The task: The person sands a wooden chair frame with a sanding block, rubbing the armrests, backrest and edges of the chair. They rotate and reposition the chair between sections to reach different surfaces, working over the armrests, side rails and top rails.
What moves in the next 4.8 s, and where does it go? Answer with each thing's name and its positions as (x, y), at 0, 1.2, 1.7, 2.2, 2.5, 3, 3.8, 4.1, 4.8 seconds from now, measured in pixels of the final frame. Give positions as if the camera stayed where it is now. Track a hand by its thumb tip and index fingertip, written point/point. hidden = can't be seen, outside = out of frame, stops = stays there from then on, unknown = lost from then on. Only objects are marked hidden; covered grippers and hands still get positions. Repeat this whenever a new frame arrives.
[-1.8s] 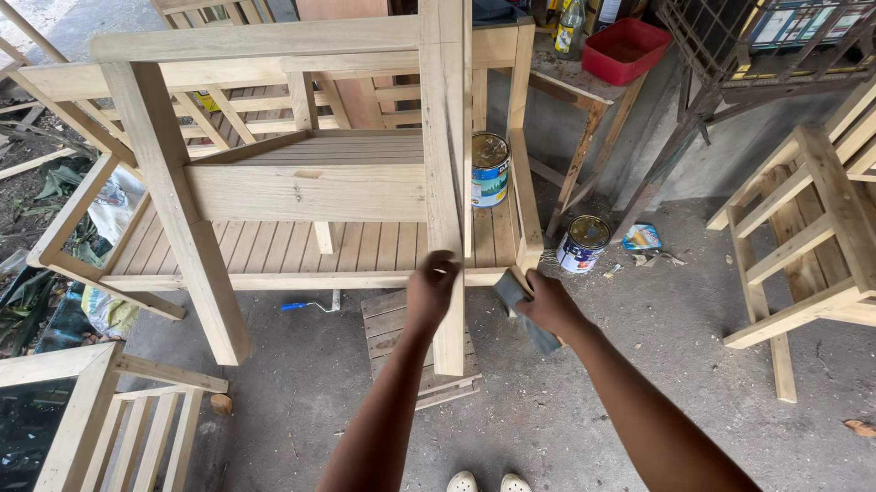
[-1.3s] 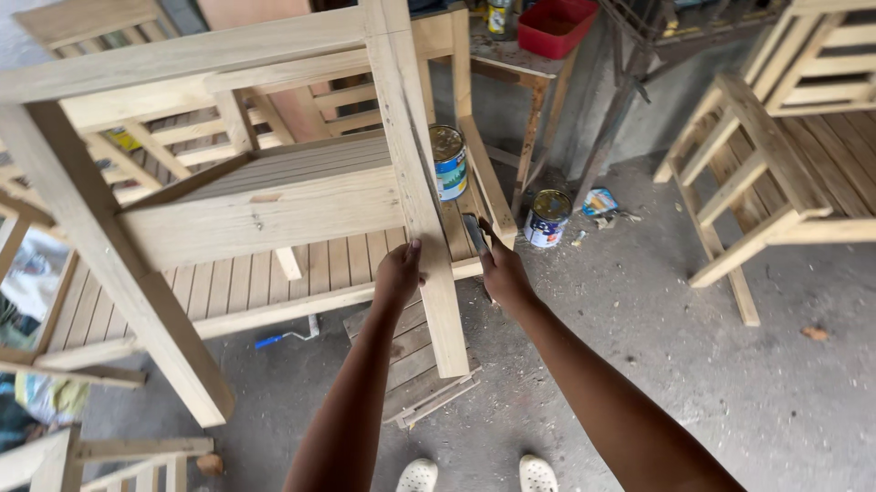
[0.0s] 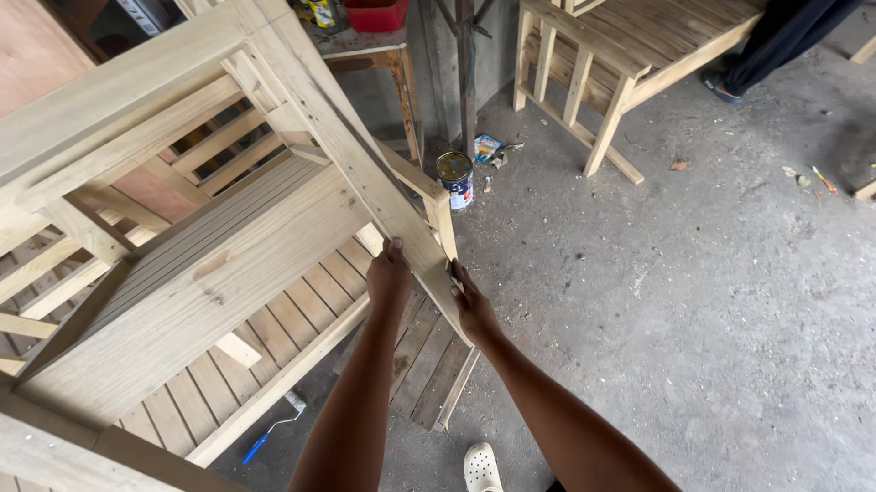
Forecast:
dark gray folded sandpaper: (454, 277) (453, 273) (425, 245) (400, 209) (428, 258) (448, 274) (408, 220) (467, 328) (454, 300)
left hand: (397, 235)/(394, 245) (388, 227)/(397, 252) (380, 226)/(386, 255) (379, 229)/(386, 254) (379, 231)/(384, 258) (377, 232)/(382, 259) (374, 245)/(382, 267) (371, 246)/(378, 260) (375, 249)/(384, 272)
right hand: (452, 284)/(455, 255) (451, 274)/(452, 275) (429, 257)/(431, 235) (405, 234)/(407, 209) (428, 266)/(431, 241) (441, 271)/(447, 274) (411, 218)/(399, 229) (455, 302)/(453, 322) (444, 280)/(441, 300)

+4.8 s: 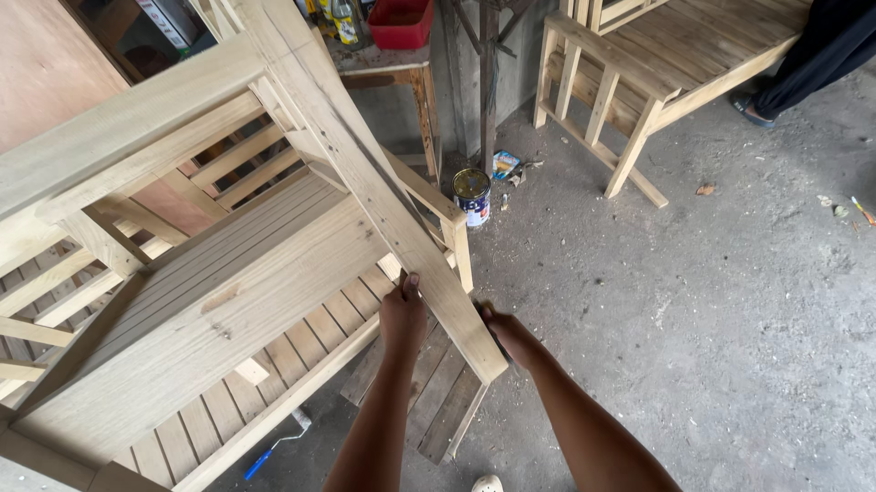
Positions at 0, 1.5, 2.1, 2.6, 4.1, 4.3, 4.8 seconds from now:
dark gray folded sandpaper: (489, 325) (487, 331) (493, 331) (498, 329) (484, 279) (503, 311) (501, 309)
left hand: (415, 273)/(421, 296) (411, 277)/(413, 310) (412, 272)/(414, 300) (419, 268)/(421, 294) (428, 265)/(432, 294) stops
right hand: (479, 305)/(474, 324) (483, 321)/(481, 334) (494, 324)/(487, 348) (497, 316)/(492, 333) (491, 281)/(484, 307) (505, 305)/(498, 332) (502, 304)/(499, 329)

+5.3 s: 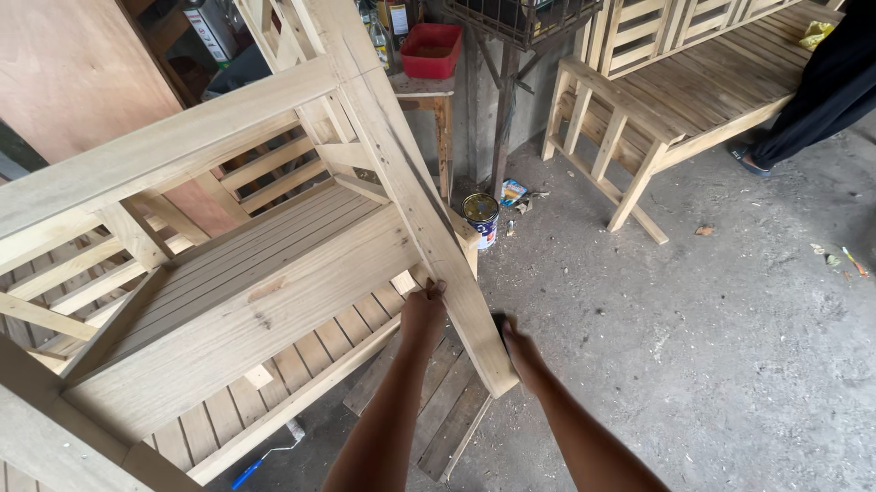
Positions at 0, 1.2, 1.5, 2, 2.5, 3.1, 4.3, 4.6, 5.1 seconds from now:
dark gray folded sandpaper: (500, 327) (492, 307) (454, 214) (456, 226) (459, 245) (454, 266) (416, 217) (440, 259) (437, 237)
left hand: (441, 279)/(440, 309) (441, 282)/(433, 282) (442, 283)/(438, 290) (440, 282)/(436, 291) (432, 279)/(431, 284) (379, 221)/(363, 179) (366, 229)/(352, 205) stops
right hand: (502, 318)/(491, 338) (494, 299)/(485, 315) (460, 221)/(450, 235) (458, 219)/(449, 238) (457, 252)/(457, 275) (444, 279)/(440, 251) (411, 240)/(401, 210) (433, 278)/(419, 247) (428, 261)/(411, 227)

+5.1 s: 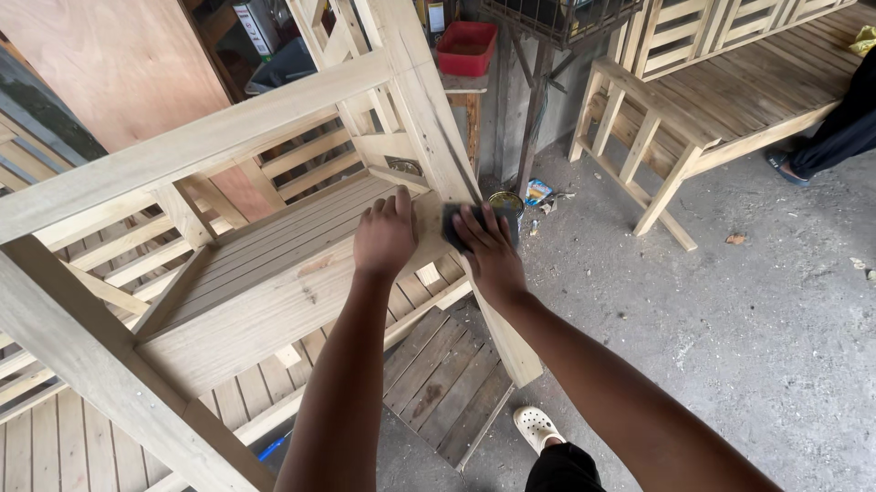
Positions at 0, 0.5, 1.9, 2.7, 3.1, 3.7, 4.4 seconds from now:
dark gray folded sandpaper: (478, 227) (477, 232) (464, 215) (472, 232) (464, 198) (431, 252) (433, 224)
left hand: (412, 210)/(400, 191) (412, 206)/(399, 189) (411, 206)/(399, 193) (410, 201)/(399, 200) (414, 218)/(401, 201) (401, 243)/(393, 202) (371, 239)/(356, 203)
right hand: (467, 250)/(453, 216) (464, 251)/(452, 217) (456, 238)/(436, 206) (464, 256)/(444, 225) (457, 224)/(432, 198) (445, 261)/(411, 245) (447, 235)/(426, 207)

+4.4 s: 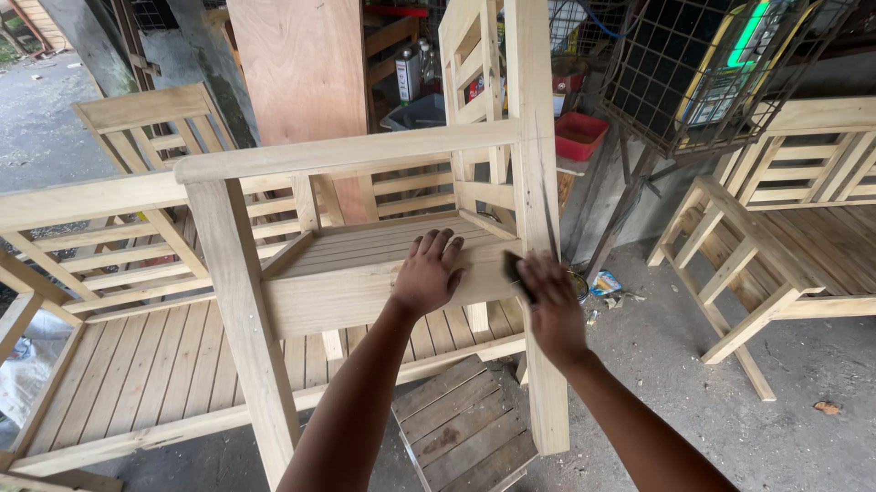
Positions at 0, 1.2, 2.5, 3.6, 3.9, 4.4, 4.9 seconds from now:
dark gray folded sandpaper: (523, 275) (533, 265) (539, 277) (533, 222) (534, 273) (531, 257) (531, 261)
left hand: (461, 272)/(459, 237) (496, 258)/(460, 266) (494, 258)/(457, 270) (492, 261)/(461, 265) (489, 258)/(461, 262) stops
right hand: (531, 288)/(522, 258) (514, 287)/(520, 244) (526, 294)/(522, 259) (519, 246)/(511, 207) (516, 291)/(505, 252) (518, 279)/(503, 240) (522, 283)/(503, 247)

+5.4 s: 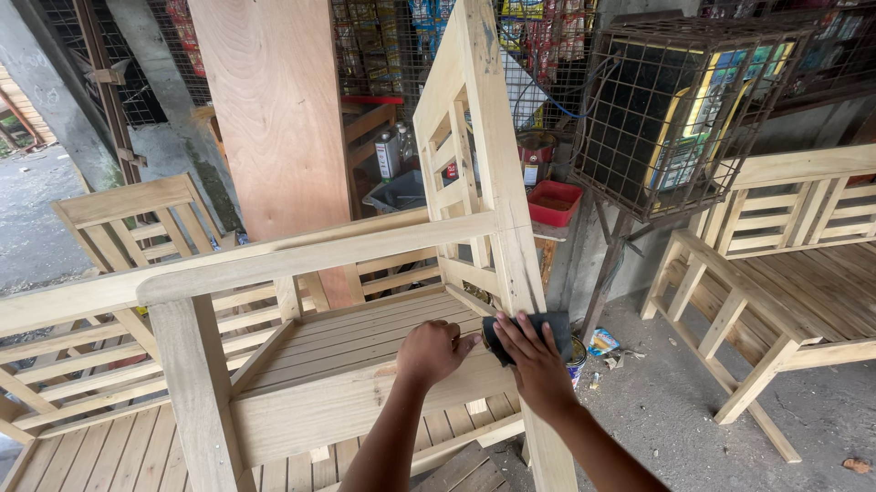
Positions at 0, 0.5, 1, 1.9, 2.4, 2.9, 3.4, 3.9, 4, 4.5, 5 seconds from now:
dark gray folded sandpaper: (527, 338) (523, 317) (523, 318) (517, 269) (532, 347) (525, 324) (527, 310) (528, 318) (527, 310) (527, 336) (521, 302)
left hand: (480, 337)/(450, 353) (478, 334)/(453, 348) (479, 334)/(463, 303) (445, 263)/(424, 212) (446, 279)/(428, 211) (445, 284)/(429, 214) (447, 285)/(429, 216) (446, 286)/(428, 217) (444, 286)/(427, 217) (450, 285)/(427, 220) (452, 292)/(434, 229)
right hand: (514, 363)/(495, 324) (509, 341)/(494, 302) (507, 347)/(492, 307) (498, 292)/(490, 252) (515, 371)/(502, 331) (503, 341)/(497, 301) (507, 323)/(504, 282) (510, 332)/(501, 291) (512, 333)/(500, 293) (520, 355)/(516, 318) (518, 318)/(527, 286)

